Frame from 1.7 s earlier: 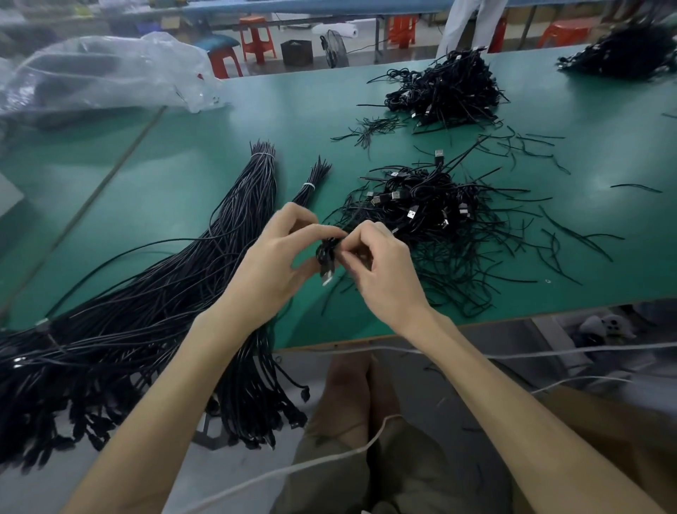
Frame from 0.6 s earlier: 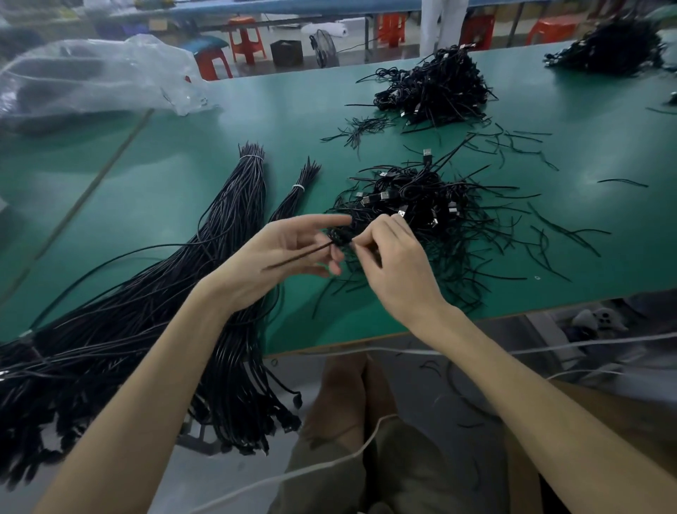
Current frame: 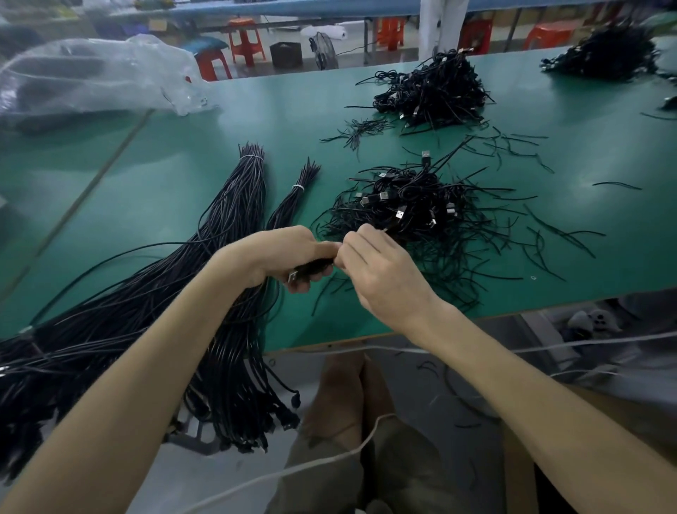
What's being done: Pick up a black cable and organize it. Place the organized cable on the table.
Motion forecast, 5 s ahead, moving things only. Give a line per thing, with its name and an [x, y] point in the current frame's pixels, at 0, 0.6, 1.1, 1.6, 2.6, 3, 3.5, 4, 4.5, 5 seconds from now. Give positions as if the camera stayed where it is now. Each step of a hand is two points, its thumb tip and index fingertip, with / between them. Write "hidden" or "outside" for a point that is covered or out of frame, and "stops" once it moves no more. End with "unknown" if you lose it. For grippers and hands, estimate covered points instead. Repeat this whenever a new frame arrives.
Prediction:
black USB cable: [314, 266] [416, 196] [401, 203] hidden hidden hidden hidden hidden hidden hidden
black USB cable: hidden hidden hidden hidden [294, 232] [310, 191] [344, 187] [306, 168] [321, 209] [302, 242]
thin bundle of black cables: [284, 212] [284, 212] [282, 213] [296, 209] [294, 199] stops
left hand: [344, 246]/[323, 273] [263, 232]/[244, 228] [257, 228]/[252, 237] [294, 200]/[296, 208] [284, 231]/[289, 213] [268, 201]/[283, 248] [241, 203]/[266, 196] [241, 179]/[266, 171] [283, 176]/[318, 200] [292, 184]/[345, 234]
right hand: [357, 247]/[352, 263] [430, 177]/[430, 183] [394, 207]/[397, 175] [398, 200]/[394, 151] [314, 225]/[294, 226] [372, 159]/[349, 161] [490, 193]/[486, 184] [450, 213]/[501, 167] [351, 226]/[333, 206] [347, 261]/[327, 256]

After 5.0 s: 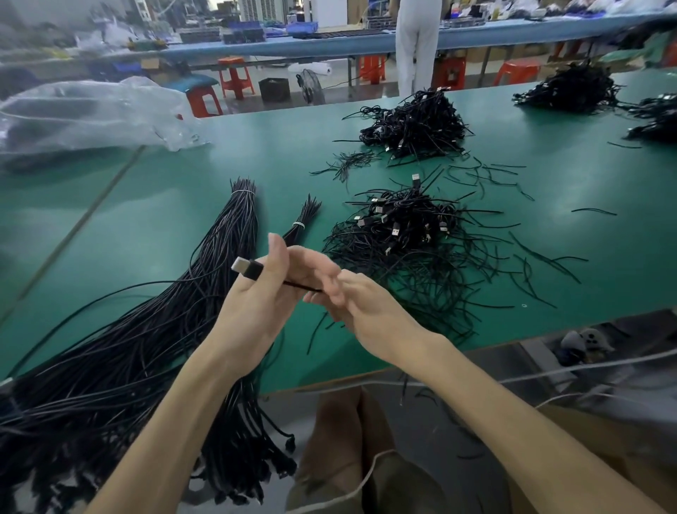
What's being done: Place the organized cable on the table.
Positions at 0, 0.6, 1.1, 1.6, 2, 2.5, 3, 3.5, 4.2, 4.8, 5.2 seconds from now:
black USB cable: [296, 285] [308, 308] [301, 309] [310, 311] [304, 297] [297, 280] [295, 304] [282, 283] [306, 298] [292, 296] [300, 279]
left hand: [286, 233]/[339, 280] [332, 299]/[334, 290] [310, 270]/[333, 293] [263, 243]/[261, 308] [294, 253]/[340, 251] [245, 237]/[256, 266] [322, 285]/[356, 300] [280, 242]/[323, 236] [320, 266]/[348, 286] [307, 283]/[327, 305] [312, 286]/[328, 296]
right hand: [340, 299]/[321, 295] [294, 259]/[334, 285] [296, 256]/[321, 302] [335, 261]/[375, 299] [305, 262]/[336, 316] [301, 290]/[351, 323] [307, 259]/[339, 314] [300, 282]/[313, 327] [305, 319]/[311, 307] [296, 315]/[289, 274] [311, 302]/[300, 264]

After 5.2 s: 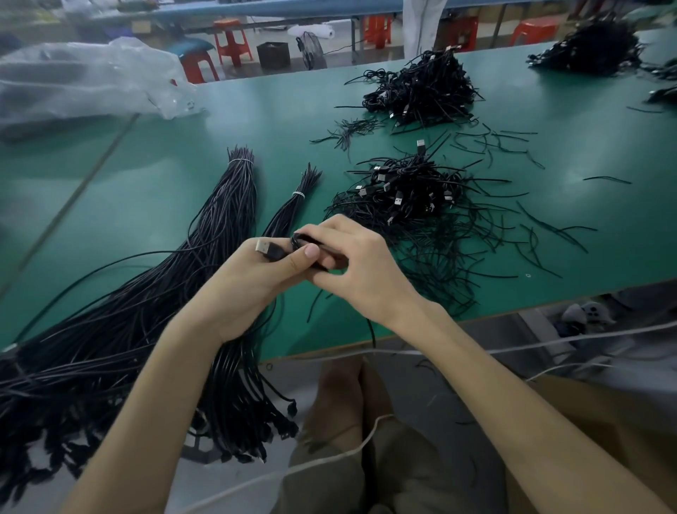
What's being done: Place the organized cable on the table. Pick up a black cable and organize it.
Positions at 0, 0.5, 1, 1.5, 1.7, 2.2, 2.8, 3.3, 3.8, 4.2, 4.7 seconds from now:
black USB cable: [300, 245] [316, 255] [316, 278] [315, 252] [292, 224] [298, 230] [297, 229] [308, 234] [317, 251] [321, 247] [304, 238]
black twist tie: hidden hidden hidden hidden hidden hidden [337, 283] [327, 241] hidden hidden hidden
left hand: [313, 251]/[329, 262] [313, 264]/[319, 267] [319, 269]/[305, 281] [304, 247]/[293, 276] [281, 226]/[287, 250] [289, 231]/[295, 254] [287, 229]/[296, 254] [297, 235]/[301, 257] [313, 244]/[313, 271] [314, 238]/[318, 272] [290, 231]/[294, 262]
right hand: [312, 269]/[300, 230] [316, 278]/[319, 263] [322, 276]/[325, 279] [330, 273]/[330, 230] [328, 286]/[333, 266] [332, 276]/[338, 273] [334, 272]/[341, 273] [324, 246]/[340, 244] [317, 242]/[339, 253] [310, 243]/[333, 256] [312, 251]/[315, 252]

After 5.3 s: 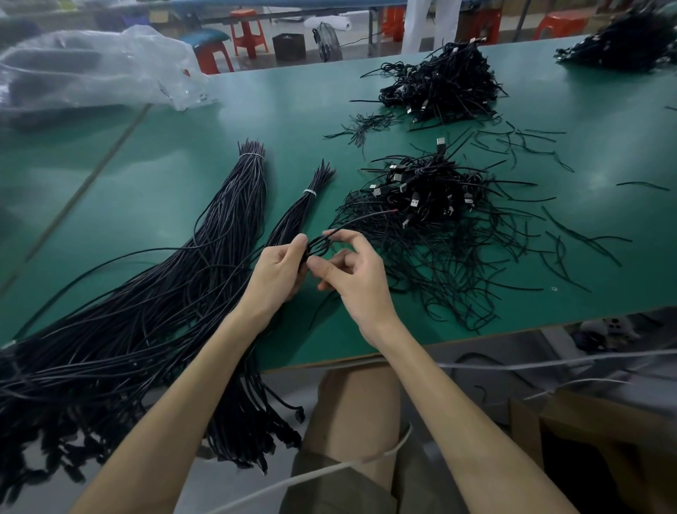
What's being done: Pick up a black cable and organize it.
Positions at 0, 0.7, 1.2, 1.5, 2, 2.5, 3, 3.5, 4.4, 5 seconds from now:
black USB cable: [316, 247] [320, 253] [311, 252] [304, 251] [299, 247] [309, 251] [319, 257] [313, 256] [309, 253] [316, 264]
black twist tie: hidden hidden hidden hidden [302, 257] [316, 260] [327, 255] [322, 255] [321, 252] [330, 266]
left hand: [303, 234]/[300, 274] [304, 239]/[324, 268] [299, 241]/[293, 270] [296, 242]/[288, 272] [289, 241]/[283, 272] [302, 239]/[309, 267] [312, 242]/[330, 218] [306, 240]/[324, 237] [304, 267]/[308, 211] [329, 285]/[336, 245]
right hand: [311, 256]/[325, 237] [311, 259]/[311, 246] [300, 262]/[311, 256] [297, 264]/[309, 259] [308, 263]/[313, 267] [320, 261]/[329, 270] [335, 260]/[341, 265] [329, 261]/[337, 267] [325, 262]/[336, 265] [335, 272]/[345, 276]

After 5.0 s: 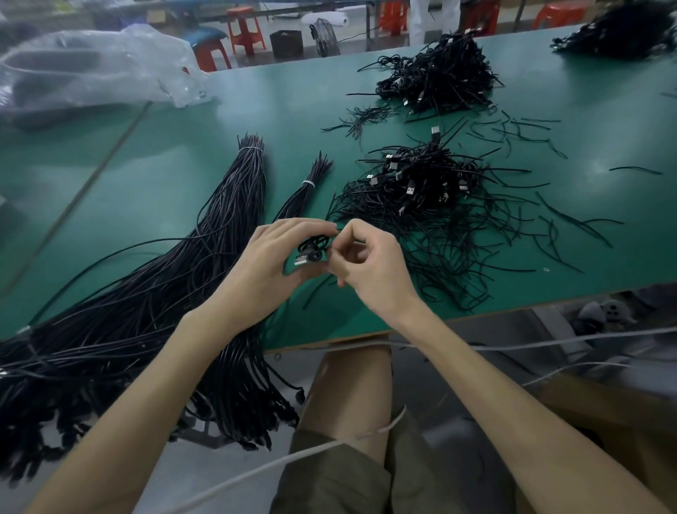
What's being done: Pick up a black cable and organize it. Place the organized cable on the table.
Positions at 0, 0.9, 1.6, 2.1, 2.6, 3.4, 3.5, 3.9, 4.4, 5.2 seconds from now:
black USB cable: [314, 248] [312, 240] [328, 248] [308, 246] [381, 182] hidden hidden hidden hidden hidden
black USB cable: hidden hidden hidden hidden hidden hidden hidden hidden [314, 263] [332, 248]
thin bundle of black cables: [292, 208] [292, 208] [292, 208] [292, 208] [292, 208] [292, 208] [292, 208] [288, 206] [306, 207] [279, 192]
left hand: [328, 268]/[333, 230] [317, 233]/[324, 264] [327, 225]/[315, 244] [328, 248]/[315, 257] [313, 229]/[323, 233] [282, 251]/[258, 240] [276, 252]/[255, 244] [282, 229]/[276, 241] [299, 241]/[299, 239] [299, 227]/[301, 219]
right hand: [333, 255]/[342, 259] [343, 244]/[349, 255] [362, 239]/[360, 251] [353, 238]/[351, 260] [401, 175]/[405, 180] [433, 195]/[466, 164] [427, 202]/[450, 170] [397, 229]/[402, 190] [309, 250]/[304, 233] [390, 184]/[370, 187]

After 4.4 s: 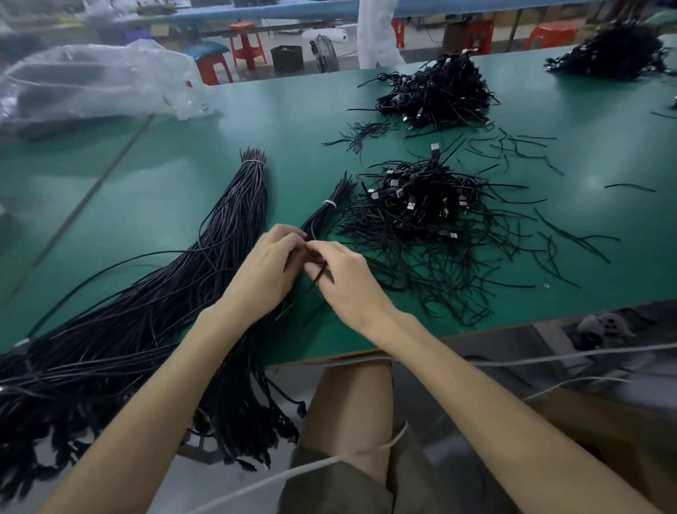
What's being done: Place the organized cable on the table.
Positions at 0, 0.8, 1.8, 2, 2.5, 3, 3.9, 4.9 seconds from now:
black USB cable: [316, 278] [335, 263] [363, 194] [341, 218] [327, 262] [331, 247] [316, 250] [314, 253]
thin bundle of black cables: [312, 225] [284, 209] [299, 182] stops
left hand: [301, 255]/[302, 253] [301, 241]/[303, 232] [257, 186]/[285, 183] [247, 189]/[265, 203] [284, 176]/[280, 211] [341, 254]/[358, 249] [305, 218]/[337, 218] [277, 192]/[292, 209]
right hand: [312, 265]/[307, 247] [393, 201]/[373, 203] [534, 217]/[505, 220] [475, 248]/[472, 235] [349, 271]/[330, 277] [336, 225]/[374, 268] [330, 219]/[355, 267] [344, 248]/[371, 295]

